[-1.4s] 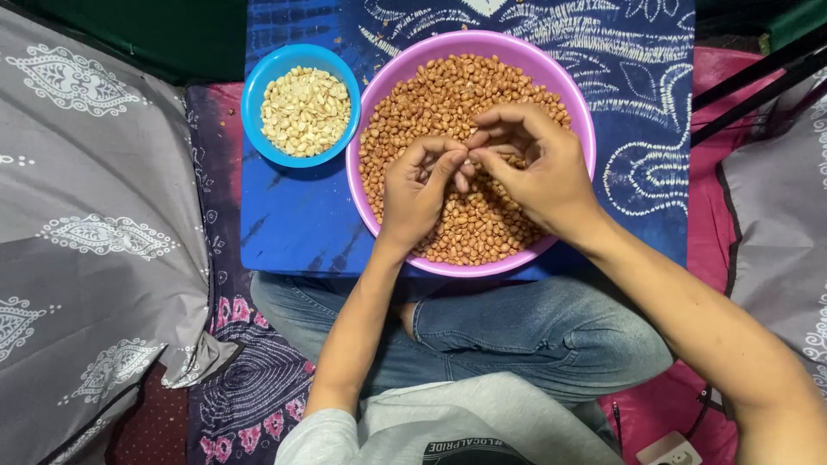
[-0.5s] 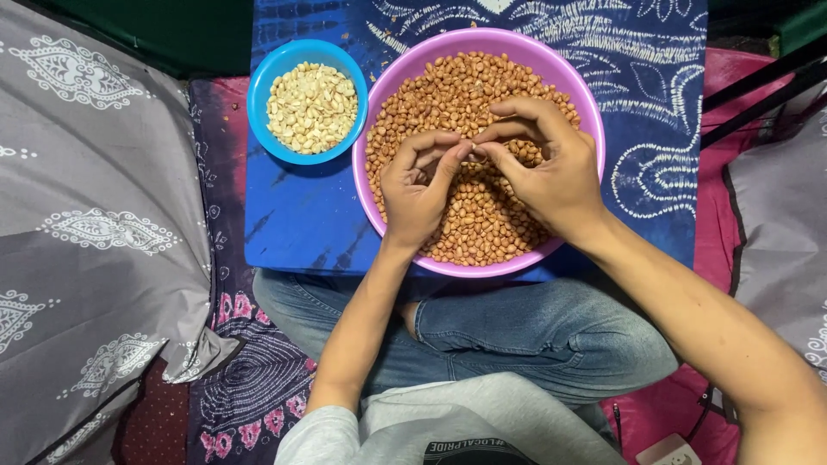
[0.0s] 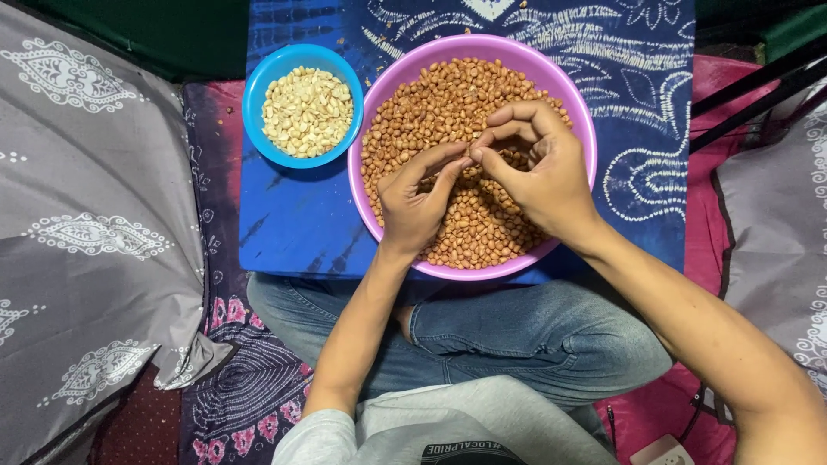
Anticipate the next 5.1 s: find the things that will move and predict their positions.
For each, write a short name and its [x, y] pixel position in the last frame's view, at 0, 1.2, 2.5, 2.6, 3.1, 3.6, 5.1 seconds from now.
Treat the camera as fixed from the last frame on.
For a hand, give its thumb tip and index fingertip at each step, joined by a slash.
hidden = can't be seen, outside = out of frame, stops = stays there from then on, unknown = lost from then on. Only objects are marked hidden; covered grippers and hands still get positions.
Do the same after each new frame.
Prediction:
left hand: [461, 158]/[461, 144] [464, 162]/[452, 133] [455, 160]/[449, 146] [458, 162]/[454, 146] [465, 166]/[461, 152] [467, 171]/[465, 160] [462, 168]/[457, 154]
right hand: [475, 152]/[492, 117] [479, 149]/[477, 151] [469, 160]/[469, 152] [472, 156]/[471, 151] [479, 153]/[479, 122] [485, 164]/[473, 133] [482, 160]/[472, 157]

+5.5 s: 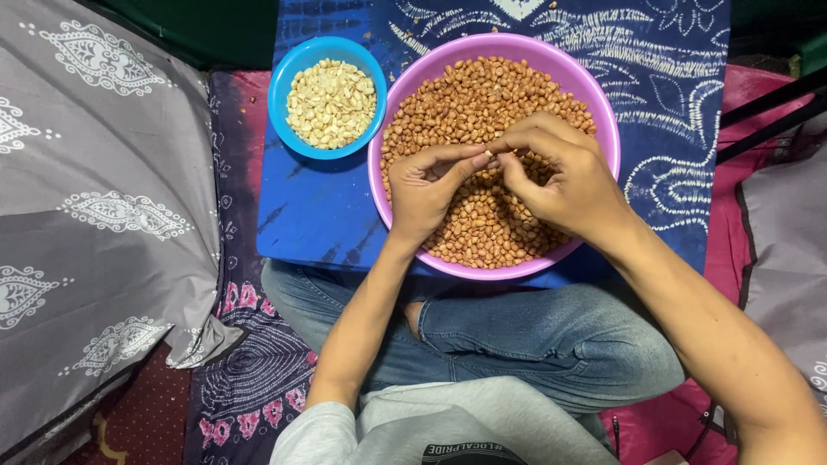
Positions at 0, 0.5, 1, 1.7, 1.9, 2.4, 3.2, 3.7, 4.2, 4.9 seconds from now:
peanut: [490, 154] [492, 134] [415, 140] [374, 125] [424, 138] [497, 158] [505, 146] [495, 143] [493, 150] [492, 153]
left hand: [483, 160]/[478, 146] [476, 147]/[487, 132] [403, 149]/[410, 137] [376, 136]/[372, 123] [423, 140]/[423, 119] [487, 162]/[500, 119] [496, 157]/[498, 143] [487, 146]/[494, 141] [482, 152]/[486, 150] [484, 157]/[486, 147]
right hand: [503, 155]/[495, 154] [506, 141]/[498, 133] [435, 144]/[419, 139] [392, 128]/[375, 116] [437, 142]/[426, 133] [504, 160]/[502, 151] [510, 146]/[510, 140] [502, 147]/[502, 144] [503, 146]/[499, 145] [500, 152]/[491, 149]

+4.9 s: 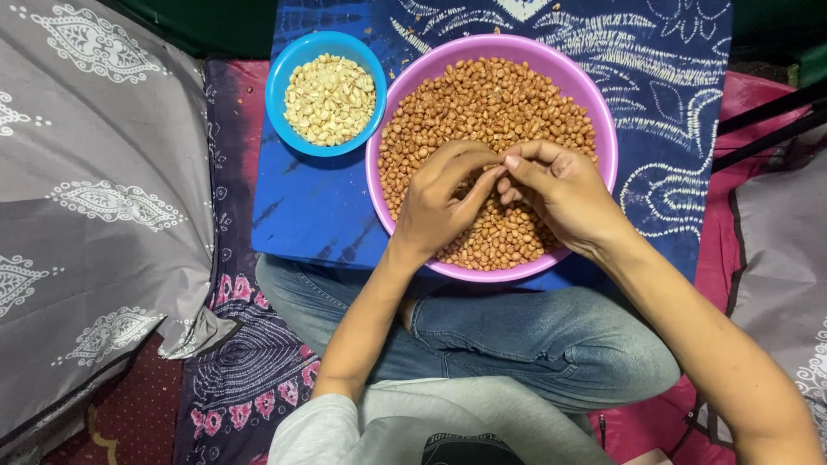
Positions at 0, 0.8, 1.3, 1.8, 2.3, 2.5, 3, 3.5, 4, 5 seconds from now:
handful of brown peanuts: hidden hidden hidden hidden hidden hidden [501, 97] [499, 139] hidden hidden
left hand: [496, 167]/[499, 158] [452, 156]/[474, 155] [433, 155]/[458, 141] [452, 141]/[492, 126] [422, 158]/[468, 133] [430, 119]/[462, 101] [474, 86]/[480, 68] [460, 111]/[498, 110] [476, 171]/[486, 133] [476, 157]/[489, 119]
right hand: [512, 162]/[502, 158] [498, 201]/[490, 194] [547, 154]/[533, 139] [533, 176]/[494, 130] [524, 190]/[507, 186] [510, 204]/[492, 193] [533, 94]/[500, 68] [535, 130]/[492, 114] [504, 171]/[487, 136] [524, 155]/[504, 134]

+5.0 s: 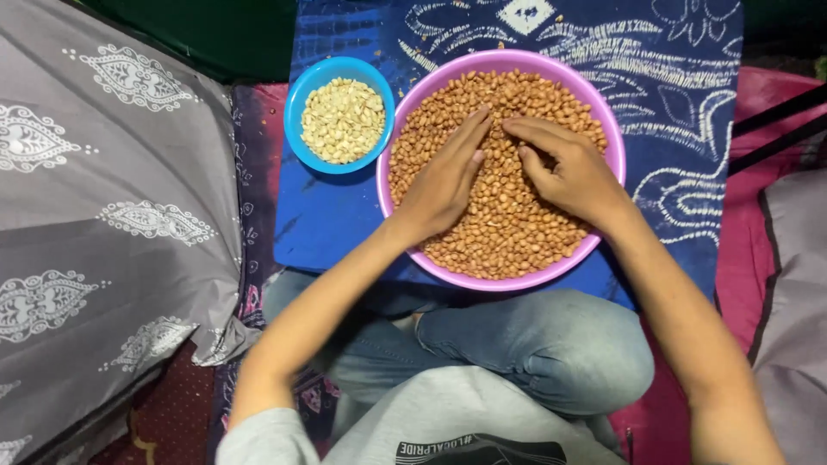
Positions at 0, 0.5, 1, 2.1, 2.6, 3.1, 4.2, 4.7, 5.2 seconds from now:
left hand: [478, 154]/[491, 117] [458, 123]/[484, 107] [455, 153]/[478, 126] [471, 168]/[478, 159] [479, 178]/[484, 160] [487, 166]/[494, 154] [491, 160]/[487, 137] [491, 159]/[489, 139] [496, 163]/[487, 129]
right hand: [527, 151]/[506, 131] [537, 161]/[502, 136] [530, 168]/[500, 145] [559, 171]/[512, 127] [536, 195]/[517, 151] [519, 176]/[501, 139] [502, 162]/[512, 117] [500, 164]/[509, 126] [511, 156]/[504, 149]

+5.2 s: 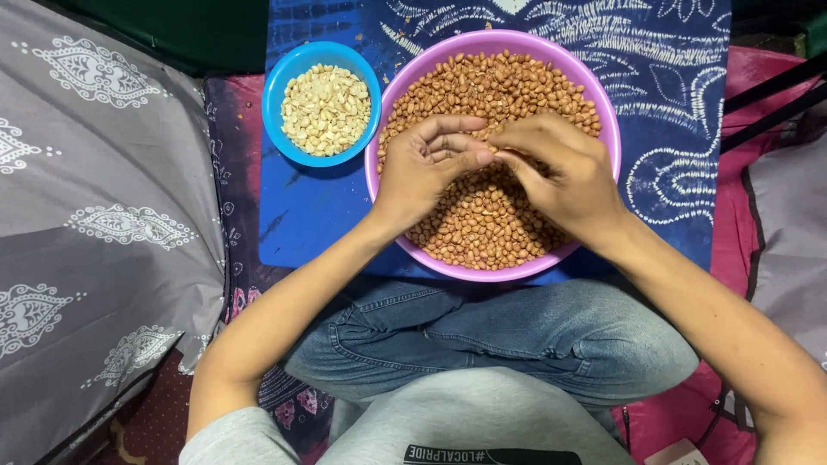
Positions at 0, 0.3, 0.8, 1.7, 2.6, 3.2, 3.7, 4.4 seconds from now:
peanut: [494, 152] [495, 157] [496, 141] [494, 138] [491, 144] [489, 142] [488, 139] [484, 134]
left hand: [489, 158]/[478, 122] [490, 160]/[483, 130] [486, 147]/[485, 133] [495, 149]/[499, 136] [485, 149]/[486, 139] [478, 140]/[486, 138] [478, 137]/[485, 133] [473, 134]/[480, 126]

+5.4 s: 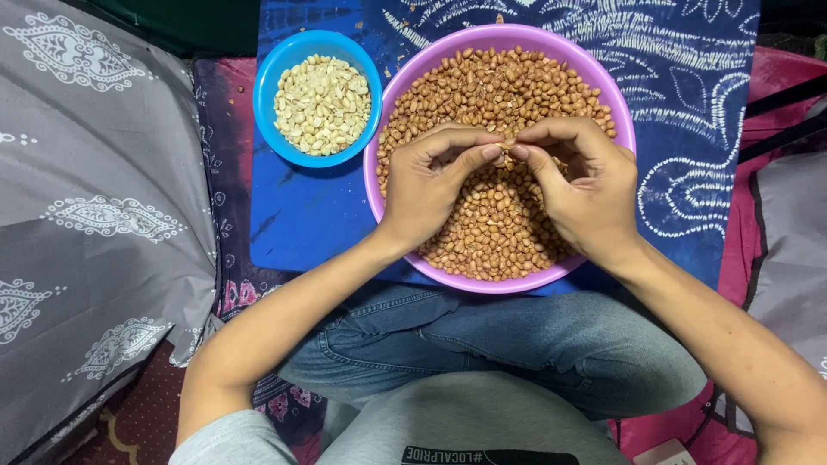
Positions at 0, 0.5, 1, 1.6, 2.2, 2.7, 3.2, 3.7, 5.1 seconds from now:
peanut: [507, 146] [507, 152] [509, 157] [512, 161] [508, 170] [505, 170] [504, 172] [523, 165] [513, 177]
left hand: [499, 149]/[503, 141] [498, 153]/[500, 145] [493, 156]/[506, 151] [497, 171]/[516, 165] [501, 185]/[509, 179] [493, 188]/[501, 179] [492, 173]/[504, 168] [518, 162]/[513, 156] [507, 169]/[509, 164]
right hand: [521, 139]/[523, 132] [519, 148]/[515, 148] [525, 150]/[515, 150] [524, 155]/[517, 156] [525, 168]/[509, 168] [524, 172]/[508, 170] [529, 173]/[529, 155] [539, 170]/[550, 150] [539, 159]/[544, 152]

